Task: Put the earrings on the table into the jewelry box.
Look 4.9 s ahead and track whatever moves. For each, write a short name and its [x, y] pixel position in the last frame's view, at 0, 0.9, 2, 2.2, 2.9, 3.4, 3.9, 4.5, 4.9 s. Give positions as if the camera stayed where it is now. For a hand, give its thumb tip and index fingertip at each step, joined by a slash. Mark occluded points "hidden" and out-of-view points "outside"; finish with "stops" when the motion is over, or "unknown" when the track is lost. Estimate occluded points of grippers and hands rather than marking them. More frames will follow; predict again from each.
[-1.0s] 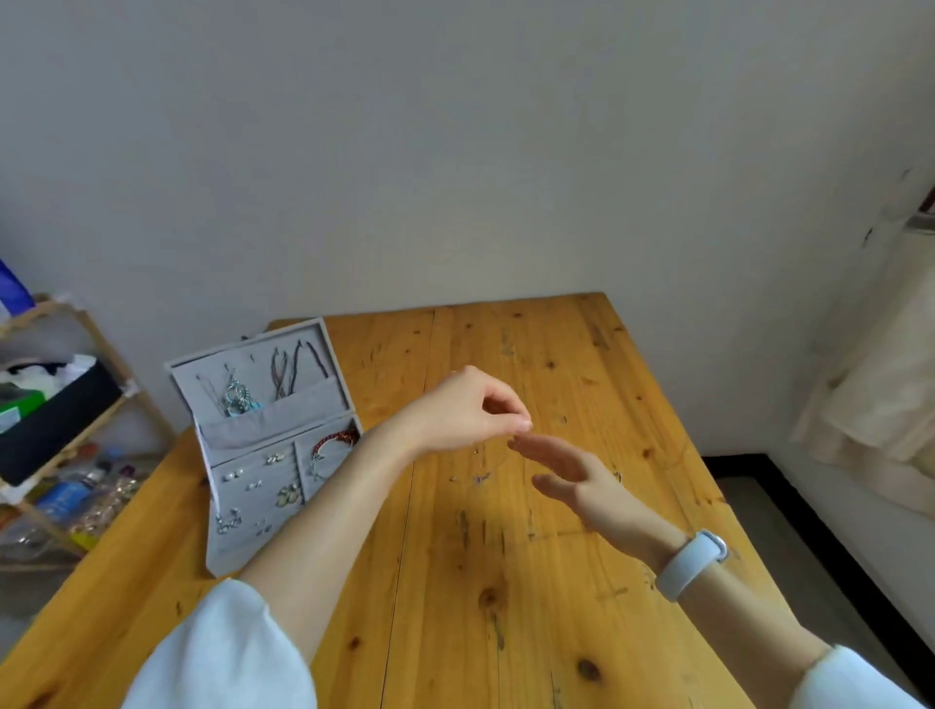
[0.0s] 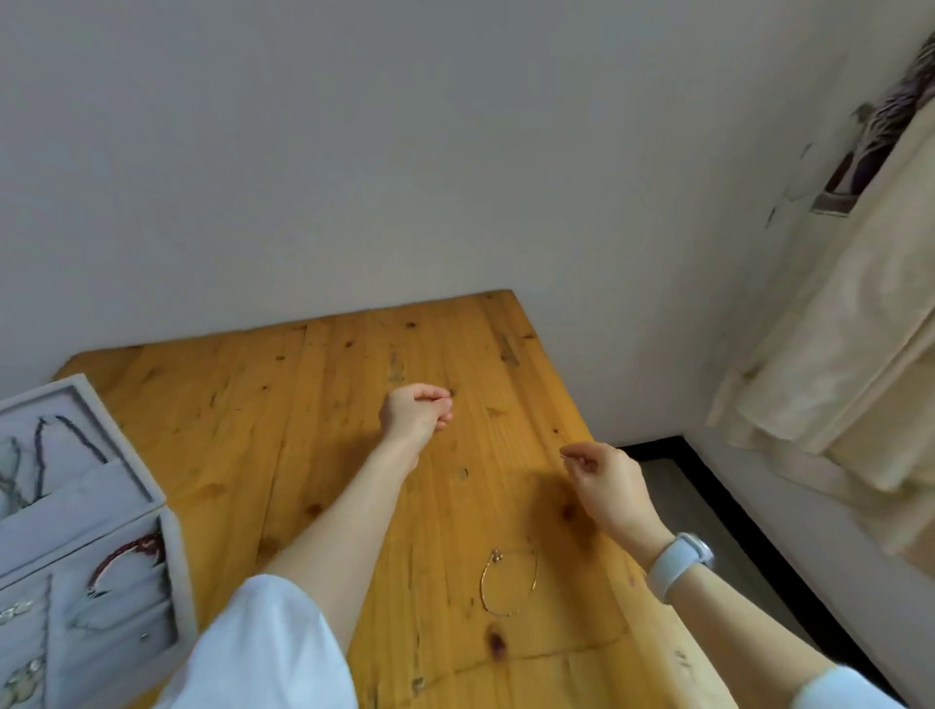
thin silver bracelet: [508, 582] [508, 582] [508, 582] [499, 577] [573, 491] [571, 465] stops
left hand: [444, 406]/[448, 400] [529, 404]/[528, 377] [497, 429]/[493, 398] [470, 505]/[466, 467] [565, 529]/[567, 476] [557, 486]/[553, 444] [558, 497]/[551, 452] [489, 482]/[485, 448] [271, 667]/[269, 623]
right hand: [570, 456]/[559, 448] [610, 455]/[584, 424] [570, 477]/[550, 455] [519, 537]/[515, 520] [595, 447]/[586, 446] [605, 444]/[595, 439] [594, 481]/[577, 441] [578, 451]/[559, 429] [353, 565]/[345, 533]

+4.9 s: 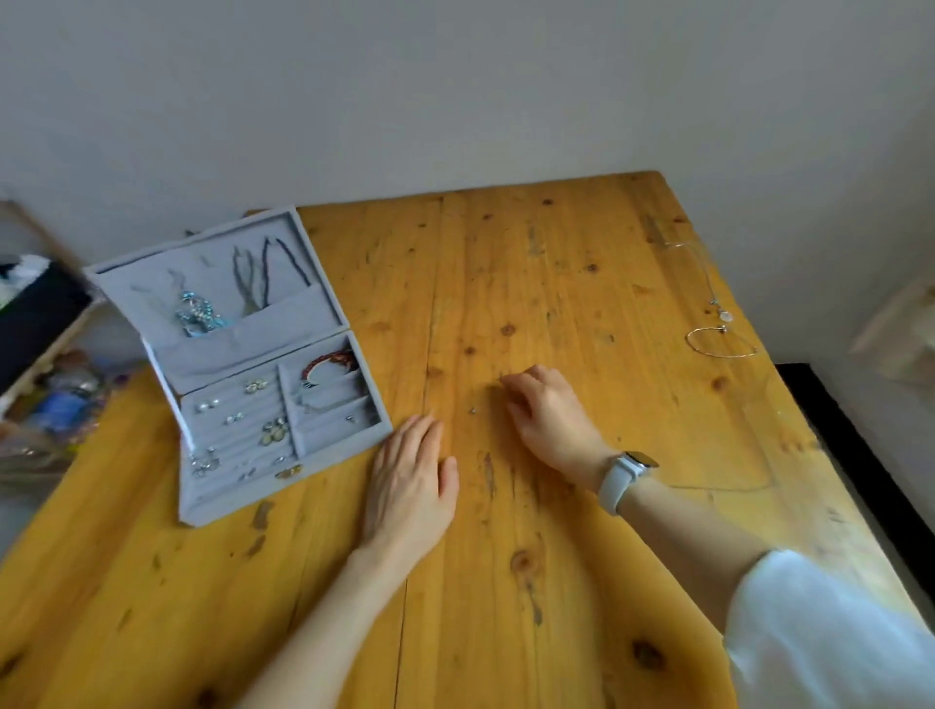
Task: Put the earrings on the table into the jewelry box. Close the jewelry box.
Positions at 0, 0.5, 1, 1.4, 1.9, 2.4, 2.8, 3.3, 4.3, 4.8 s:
small silver stud earring: [503, 379] [504, 383] [591, 380] [660, 377] [751, 374] [748, 382] [750, 377] hidden hidden hidden
small silver stud earring: [473, 411] [473, 411] hidden hidden hidden [733, 379] hidden hidden hidden hidden
gray jewelry box: [251, 368] [251, 368] [251, 368] [251, 368] [251, 368] [251, 368] [251, 368] [251, 368] [268, 383] [208, 440]
left hand: [450, 456]/[438, 430] [465, 431]/[457, 403] [499, 406]/[500, 405] [689, 391]/[680, 392] [731, 369]/[734, 369] [723, 374]/[721, 359] [726, 375]/[725, 358] [517, 324]/[521, 302] [135, 304]/[134, 264] [209, 486]/[221, 456]
right hand: [511, 395]/[502, 371] [514, 382]/[514, 382] [678, 399]/[674, 400] [770, 379]/[762, 381] [765, 367]/[752, 369] [767, 369]/[755, 363] [771, 371]/[756, 366] [589, 341]/[571, 337] [247, 254]/[219, 232] [315, 431]/[301, 409]

